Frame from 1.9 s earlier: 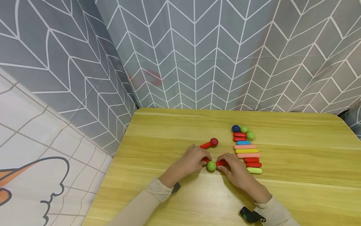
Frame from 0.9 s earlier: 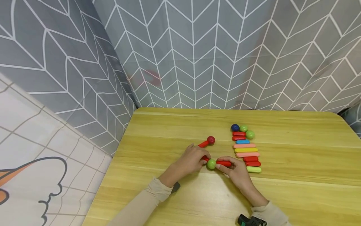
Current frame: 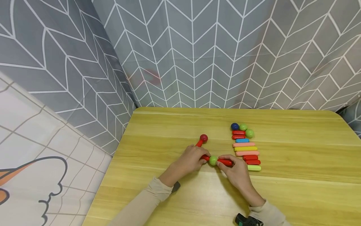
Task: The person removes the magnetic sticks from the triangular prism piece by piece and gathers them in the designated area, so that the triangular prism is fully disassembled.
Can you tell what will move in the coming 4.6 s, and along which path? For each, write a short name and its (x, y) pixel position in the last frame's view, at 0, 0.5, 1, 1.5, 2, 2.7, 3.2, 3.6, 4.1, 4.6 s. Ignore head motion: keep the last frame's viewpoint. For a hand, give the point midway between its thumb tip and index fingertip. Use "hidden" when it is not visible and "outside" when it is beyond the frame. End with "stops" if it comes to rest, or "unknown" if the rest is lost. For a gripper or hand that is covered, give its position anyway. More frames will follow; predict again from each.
red magnetic stick: (225, 162) (233, 163) (248, 169) (253, 174) (255, 175) (256, 172) stops
green magnetic ball: (214, 161) (213, 162) (212, 161) (212, 162) (212, 164) (211, 166) (211, 168) (211, 169) (215, 167) (216, 165)
dark red magnetic ball: (204, 138) (203, 138) (204, 139) (204, 139) (206, 140) (207, 141) stops
left hand: (207, 161) (206, 161) (205, 144) (199, 147) (198, 144) (202, 148) (203, 162) stops
right hand: (217, 162) (224, 162) (240, 165) (247, 173) (252, 175) (255, 173) (256, 172) (254, 166) (217, 166) (210, 166)

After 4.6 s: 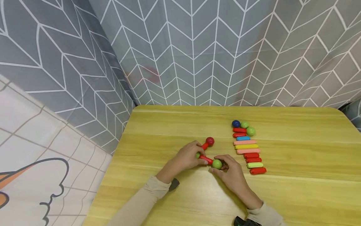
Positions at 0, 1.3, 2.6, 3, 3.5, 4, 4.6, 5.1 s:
green magnetic ball: (217, 164) (244, 148) (257, 137) (259, 140) stops
dark red magnetic ball: (210, 141) (209, 142) (208, 141) (208, 141) (207, 141) (207, 141) (213, 147) (215, 152)
red magnetic stick: (206, 159) (205, 159) (204, 159) (204, 159) (204, 159) (204, 159) (203, 164) (201, 167)
red magnetic stick: (205, 146) (204, 146) (203, 146) (203, 146) (203, 145) (201, 147) (204, 151) (205, 154)
left hand: (205, 162) (203, 161) (203, 161) (204, 160) (203, 158) (201, 152) (202, 153) (203, 155)
right hand: (211, 165) (237, 147) (258, 132) (261, 131) (264, 133) (261, 133) (227, 149) (213, 154)

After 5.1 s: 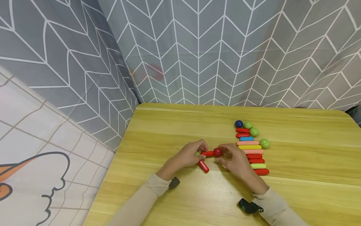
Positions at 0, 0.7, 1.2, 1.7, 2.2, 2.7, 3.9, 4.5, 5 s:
dark red magnetic ball: (218, 152) (218, 154) (221, 153) (243, 140) (273, 130) (268, 134) stops
red magnetic stick: (204, 166) (204, 167) (204, 166) (204, 166) (203, 166) (202, 166) (204, 165) (209, 160) (209, 159)
left hand: (206, 155) (206, 156) (206, 155) (205, 155) (205, 155) (204, 153) (201, 162) stops
right hand: (216, 154) (212, 155) (214, 153) (239, 139) (270, 129) (265, 132) (255, 129) (215, 154) (204, 161)

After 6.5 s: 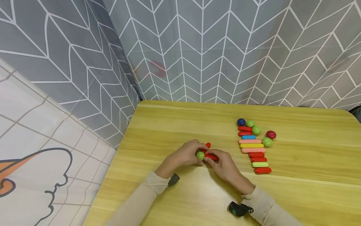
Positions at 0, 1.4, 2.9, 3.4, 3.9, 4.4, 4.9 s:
red magnetic stick: (212, 157) (267, 171) (262, 176) stops
red magnetic stick: (208, 146) (207, 147) (207, 152) (214, 158) stops
right hand: (203, 158) (263, 170) (268, 173) (234, 166) (216, 162) (211, 163) (208, 160)

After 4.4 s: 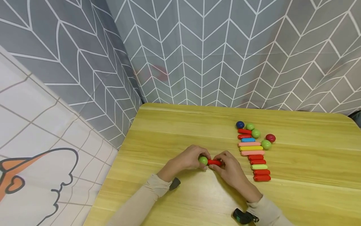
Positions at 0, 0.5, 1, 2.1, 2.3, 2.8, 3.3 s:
red magnetic stick: (214, 163) (216, 161) (216, 161) (265, 152) (271, 154) (273, 158) (271, 158)
green magnetic ball: (203, 161) (204, 160) (204, 160) (204, 160) (205, 159) (217, 150) (231, 140)
left hand: (207, 166) (207, 165) (208, 165) (207, 164) (209, 164) (221, 153) (235, 140)
right hand: (211, 165) (208, 162) (209, 162) (263, 149) (271, 153) (273, 157) (272, 158)

